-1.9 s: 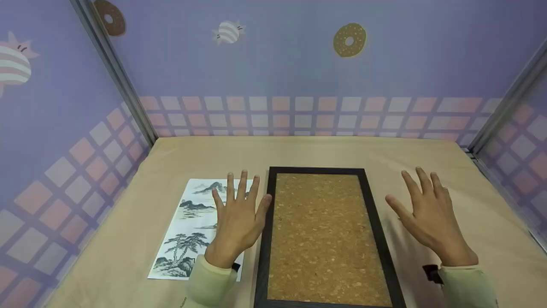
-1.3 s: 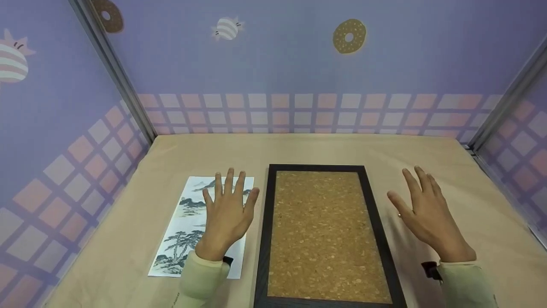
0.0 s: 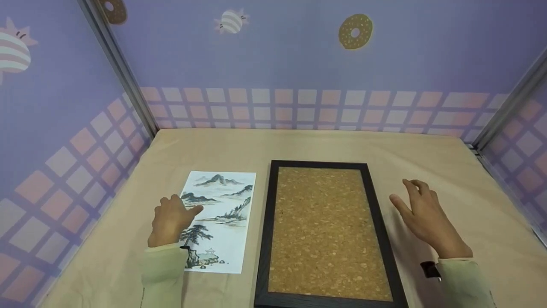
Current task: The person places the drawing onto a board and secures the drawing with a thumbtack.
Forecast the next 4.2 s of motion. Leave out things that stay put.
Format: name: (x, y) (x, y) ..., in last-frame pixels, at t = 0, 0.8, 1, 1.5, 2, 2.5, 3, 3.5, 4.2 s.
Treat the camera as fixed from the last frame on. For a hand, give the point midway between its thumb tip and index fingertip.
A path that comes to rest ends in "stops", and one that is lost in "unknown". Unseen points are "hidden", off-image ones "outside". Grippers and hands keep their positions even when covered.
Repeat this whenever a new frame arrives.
ink landscape drawing on white paper: (210, 219) (210, 219) (212, 218) (214, 218) (217, 218) (217, 210) (212, 184) (218, 179) (225, 168)
left hand: (187, 201) (187, 217) (187, 217) (181, 217) (176, 212) (177, 198) (171, 185) (178, 181) (183, 172)
right hand: (394, 184) (387, 203) (388, 208) (390, 216) (392, 216) (396, 215) (396, 216) (394, 214) (392, 206)

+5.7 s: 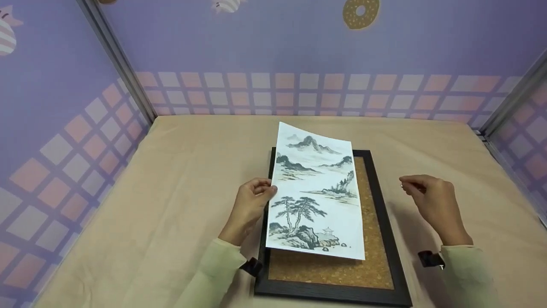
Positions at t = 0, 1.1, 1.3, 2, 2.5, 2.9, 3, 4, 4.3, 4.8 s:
small metal thumbtack: hidden (388, 170) (392, 172) (393, 168) (389, 168) (373, 164) (368, 160) (314, 130) (314, 137) (314, 142)

